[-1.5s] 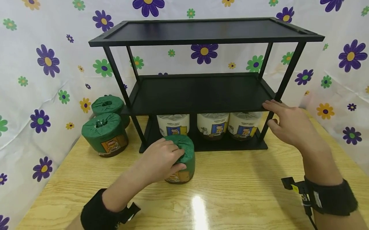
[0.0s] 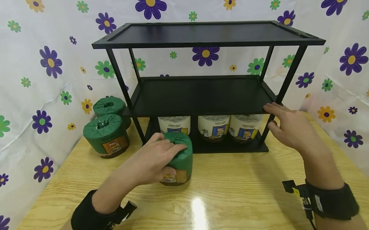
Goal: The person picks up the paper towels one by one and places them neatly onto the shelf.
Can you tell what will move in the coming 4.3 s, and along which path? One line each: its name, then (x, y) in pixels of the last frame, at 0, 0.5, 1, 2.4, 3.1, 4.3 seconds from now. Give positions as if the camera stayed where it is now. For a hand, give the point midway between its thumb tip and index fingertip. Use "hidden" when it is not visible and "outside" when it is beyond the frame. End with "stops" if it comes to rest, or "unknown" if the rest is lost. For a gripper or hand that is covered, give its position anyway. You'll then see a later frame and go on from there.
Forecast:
green-wrapped paper roll: (175, 160) (169, 143) (154, 122) (166, 78) (169, 83) (168, 82)
left hand: (176, 158) (171, 148) (161, 128) (174, 77) (176, 75) (139, 107)

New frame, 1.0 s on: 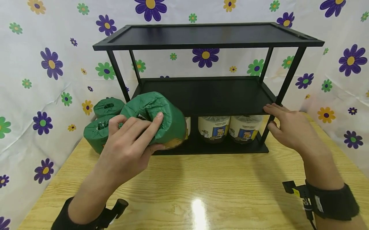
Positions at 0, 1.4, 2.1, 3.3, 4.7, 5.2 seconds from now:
green-wrapped paper roll: (155, 123) (166, 79) (169, 84) stops
green-wrapped paper roll: (102, 135) (102, 135) (102, 135) (102, 135) (108, 137) (107, 146)
left hand: (161, 129) (174, 79) (176, 77) (140, 108) (117, 131) (119, 135)

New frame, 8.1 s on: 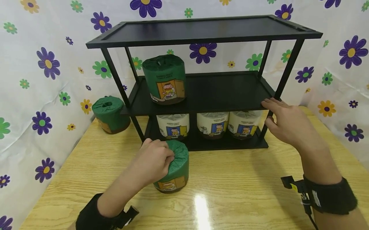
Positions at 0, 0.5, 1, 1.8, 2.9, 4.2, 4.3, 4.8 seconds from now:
green-wrapped paper roll: (171, 167) (171, 167) (176, 168) (186, 167) (182, 167) (185, 164) (185, 165) (191, 164)
left hand: (167, 156) (167, 168) (175, 168) (183, 169) (184, 165) (186, 166) (186, 167) (190, 172)

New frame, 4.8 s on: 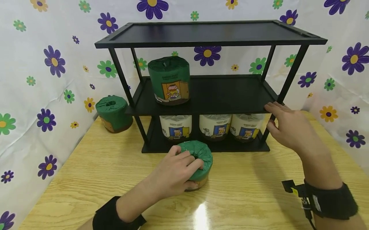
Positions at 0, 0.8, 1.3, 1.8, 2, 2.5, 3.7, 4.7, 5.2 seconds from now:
green-wrapped paper roll: (194, 165) (214, 104) (226, 84) (222, 80) (218, 81) stops
left hand: (193, 173) (216, 121) (224, 98) (221, 86) (221, 81) (220, 76) (185, 101) (137, 100) (111, 92)

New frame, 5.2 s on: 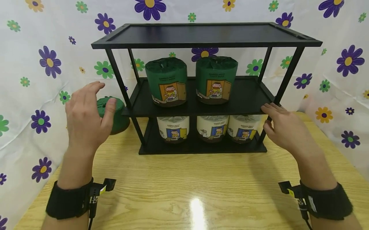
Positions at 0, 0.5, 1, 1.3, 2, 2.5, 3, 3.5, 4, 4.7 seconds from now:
green-wrapped paper roll: (113, 116) (113, 116) (113, 116) (111, 116) (108, 118) (110, 121) (115, 137) (119, 151) (127, 160) (172, 171)
left hand: (108, 93) (108, 110) (109, 117) (110, 118) (113, 120) (115, 128) (119, 137) (123, 149) (124, 158) (164, 176)

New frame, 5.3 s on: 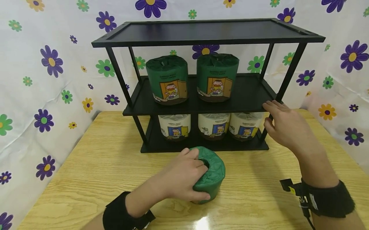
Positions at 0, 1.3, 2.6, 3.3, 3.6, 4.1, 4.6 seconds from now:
green-wrapped paper roll: (204, 175) (208, 175) (220, 162) stops
left hand: (199, 181) (188, 169) (192, 155) (150, 112) (153, 113) stops
right hand: (255, 112) (255, 111) (255, 111) (255, 111) (254, 111) (250, 109) (223, 137)

